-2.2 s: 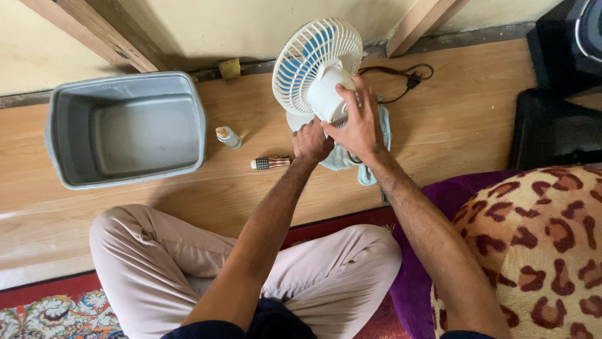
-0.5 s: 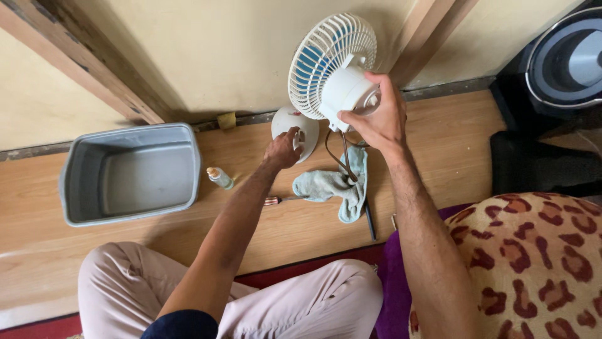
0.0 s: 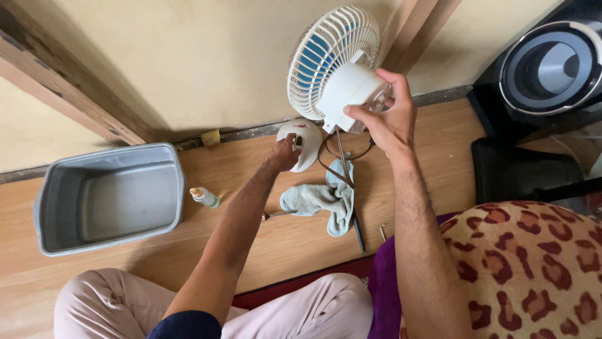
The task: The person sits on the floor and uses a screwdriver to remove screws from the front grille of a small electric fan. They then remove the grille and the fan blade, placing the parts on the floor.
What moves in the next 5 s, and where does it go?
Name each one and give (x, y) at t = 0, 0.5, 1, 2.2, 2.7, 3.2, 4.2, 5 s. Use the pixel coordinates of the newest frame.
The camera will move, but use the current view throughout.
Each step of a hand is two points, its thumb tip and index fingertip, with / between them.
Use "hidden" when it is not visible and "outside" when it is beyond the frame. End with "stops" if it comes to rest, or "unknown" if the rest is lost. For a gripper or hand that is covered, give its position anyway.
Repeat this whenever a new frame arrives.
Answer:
small white fan head with blue blades: (337, 70) (329, 77) (289, 112) (184, 243) (215, 242) (161, 239) (192, 215) (226, 191)
white fan base: (301, 142) (306, 151) (288, 155) stops
screwdriver with flag-patterned handle: (265, 217) (265, 217) (265, 217) (265, 217) (265, 217) (265, 217) (265, 217) (246, 229)
metal screwdriver shaft: (281, 214) (281, 214) (281, 214) hidden hidden hidden hidden (270, 227)
left hand: (301, 151)/(293, 134) (300, 139)/(294, 123) (236, 125)/(263, 128) (125, 247)/(194, 210) (174, 257)/(194, 218) (142, 234)/(181, 211) (195, 210)/(187, 202) (227, 194)/(193, 203)
right hand: (347, 110)/(378, 71) (346, 113)/(372, 71) (333, 142)/(344, 88) (275, 221)/(271, 182) (278, 215)/(276, 207) (276, 221)/(275, 216) (250, 246)/(250, 239) (253, 237)/(247, 223)

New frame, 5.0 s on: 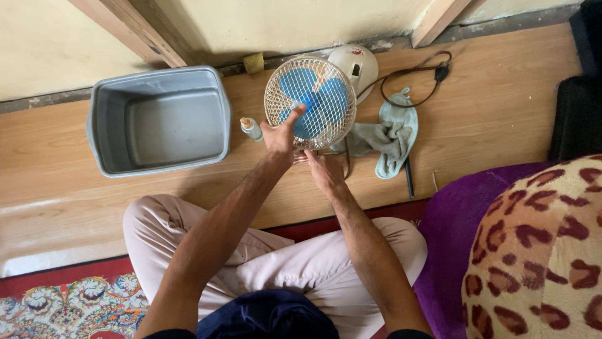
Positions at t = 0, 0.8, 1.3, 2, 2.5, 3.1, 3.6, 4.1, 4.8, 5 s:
small white fan head with blue blades: (310, 103) (317, 111) (319, 115) (286, 132) stops
screwdriver with flag-patterned handle: (301, 157) (297, 172) (291, 176) (299, 184) (286, 208) (277, 219) (284, 228) (290, 179) (265, 167) (252, 168)
metal screwdriver shaft: (329, 153) hidden hidden (292, 162) (264, 166) (178, 167) (139, 176) (140, 238) (93, 250) (71, 256)
left hand: (303, 110)/(262, 123) (310, 115)/(270, 124) (311, 122)/(269, 112) (283, 145)/(301, 150) (274, 164)/(291, 169) (225, 159)/(243, 165) (190, 159)/(217, 150) (196, 200)/(219, 196) (158, 203)/(178, 195) (146, 207)/(165, 197)
right hand: (313, 162)/(307, 149) (316, 165)/(309, 158) (300, 172)/(293, 163) (297, 185)/(289, 172) (284, 191)/(274, 187) (237, 194)/(238, 179) (237, 205)/(229, 181) (225, 204)/(220, 178) (209, 206)/(216, 189) (189, 207)/(201, 190)

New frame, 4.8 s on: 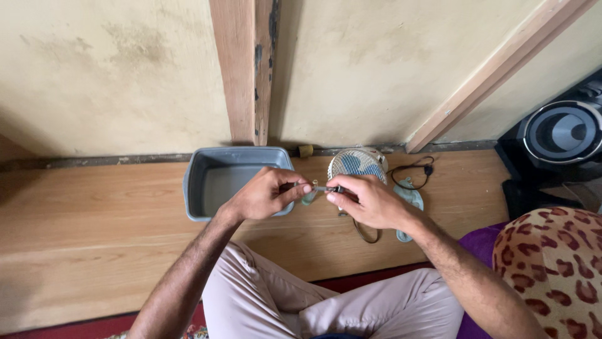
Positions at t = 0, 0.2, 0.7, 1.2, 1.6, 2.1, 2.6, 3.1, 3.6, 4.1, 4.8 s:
screwdriver with flag-patterned handle: (343, 192) (335, 192) (330, 188) (324, 213) (318, 220) (307, 208) (285, 196) (278, 199) (285, 200) (287, 200) (282, 203)
metal screwdriver shaft: (315, 188) (308, 188) (288, 171) (281, 177) (275, 160) (293, 140) (301, 142) (315, 155) (325, 163) (328, 169) (320, 171)
left hand: (308, 191)/(309, 193) (302, 192)/(303, 192) (271, 159)/(274, 151) (260, 161)/(267, 155) (273, 168)/(278, 160) (301, 186)/(299, 169) (301, 186)/(289, 168) (294, 190)/(294, 197) (299, 193)/(295, 203) stops
right hand: (331, 199)/(329, 193) (320, 198)/(321, 193) (310, 185)/(310, 191) (299, 195)/(297, 204) (299, 184)/(292, 192) (305, 171)/(294, 171) (307, 175)/(296, 171) (301, 182)/(292, 179) (311, 174)/(303, 161) (312, 180)/(310, 174) (302, 185)/(299, 181)

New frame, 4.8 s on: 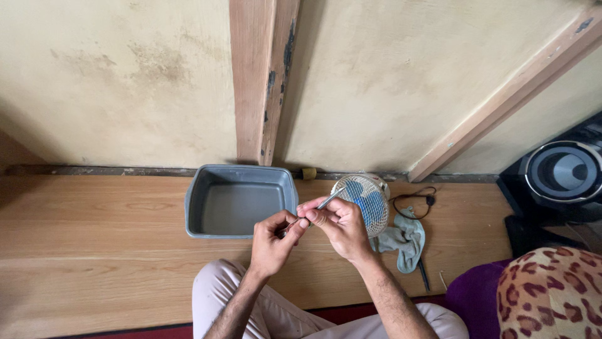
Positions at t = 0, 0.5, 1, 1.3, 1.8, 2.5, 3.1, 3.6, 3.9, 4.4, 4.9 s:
small white fan head with blue blades: (363, 202) (363, 202) (363, 202) (363, 202) (363, 202) (363, 202) (365, 189) (368, 190) (368, 190) (362, 188) (356, 191)
screwdriver with flag-patterned handle: (287, 228) (298, 231) (311, 233) (315, 238) (352, 251) (382, 260) (368, 254) (364, 253) (362, 252) (359, 261) (357, 270)
metal screwdriver shaft: (328, 200) (328, 202) (338, 210) (339, 204) (356, 202) (342, 237) (342, 240) (342, 243) (342, 243) (330, 243) (321, 243)
left hand: (305, 222)/(298, 232) (308, 224)/(302, 240) (314, 231)/(309, 245) (318, 229)/(317, 243) (338, 249)/(338, 249) (320, 235)/(308, 233) (316, 232)/(310, 230) (315, 234)/(309, 231) (316, 235)/(310, 231) (313, 238)/(307, 235) (309, 241)/(304, 239)
right hand: (309, 213)/(306, 208) (312, 216)/(305, 216) (331, 214)/(321, 217) (331, 213)/(321, 213) (355, 218)/(343, 223) (356, 246)/(343, 228) (352, 250)/(342, 224) (353, 251)/(343, 242) (354, 249)/(342, 244) (338, 248)/(329, 243) (335, 254)/(323, 244)

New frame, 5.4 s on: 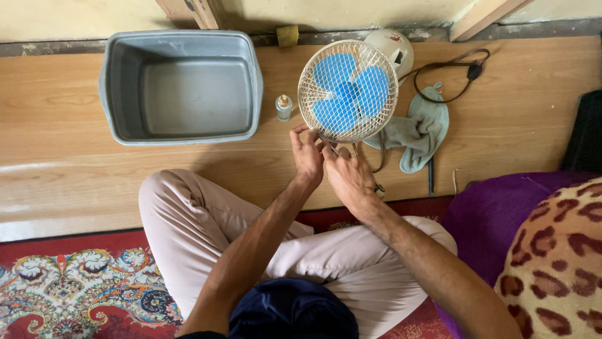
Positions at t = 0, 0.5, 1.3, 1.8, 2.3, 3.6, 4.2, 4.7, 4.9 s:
small white fan head with blue blades: (348, 90) (353, 93) (345, 94) (347, 95) (347, 96) (351, 99) (359, 103) stops
screwdriver with flag-patterned handle: (367, 181) (367, 181) (368, 183) (375, 179) (366, 167) hidden (356, 168) (377, 176) (365, 169)
left hand: (315, 131)/(309, 128) (315, 126)/(312, 128) (309, 127)/(307, 128) (309, 130)/(307, 129) (313, 129)/(312, 129) (315, 127)/(314, 127) (320, 117)/(322, 109) stops
right hand: (337, 165)/(329, 142) (342, 147)/(331, 139) (337, 164)/(327, 142) (343, 163)/(328, 140) (345, 149)/(336, 143) (328, 162)/(328, 136) (338, 154)/(336, 138) (347, 152)/(338, 141) (343, 151)/(337, 142)

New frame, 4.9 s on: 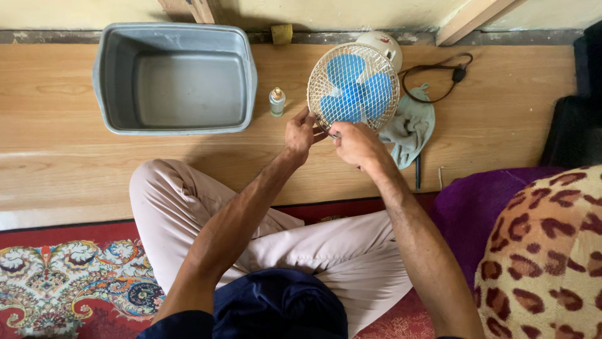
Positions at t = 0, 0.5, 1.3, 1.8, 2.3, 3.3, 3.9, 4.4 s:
screwdriver with flag-patterned handle: (357, 160) (344, 168) (313, 185) (321, 179) (330, 174) (383, 148) (383, 146) (391, 145)
metal screwdriver shaft: (326, 132) (324, 132) (321, 133) (324, 139) (334, 120) (345, 132) (345, 133) (354, 137)
left hand: (312, 113)/(319, 107) (313, 115)/(315, 109) (320, 117)/(317, 109) (321, 113)/(320, 108) (313, 89)/(312, 87) (315, 112)/(325, 116) (326, 127)/(330, 121) (325, 128)/(328, 123)
right hand: (337, 142)/(331, 134) (315, 137)/(318, 138) (313, 146)/(324, 130) (318, 146)/(325, 133) (331, 130)/(339, 110) (359, 142)/(353, 131) (359, 140)/(360, 142) (379, 144)/(374, 149)

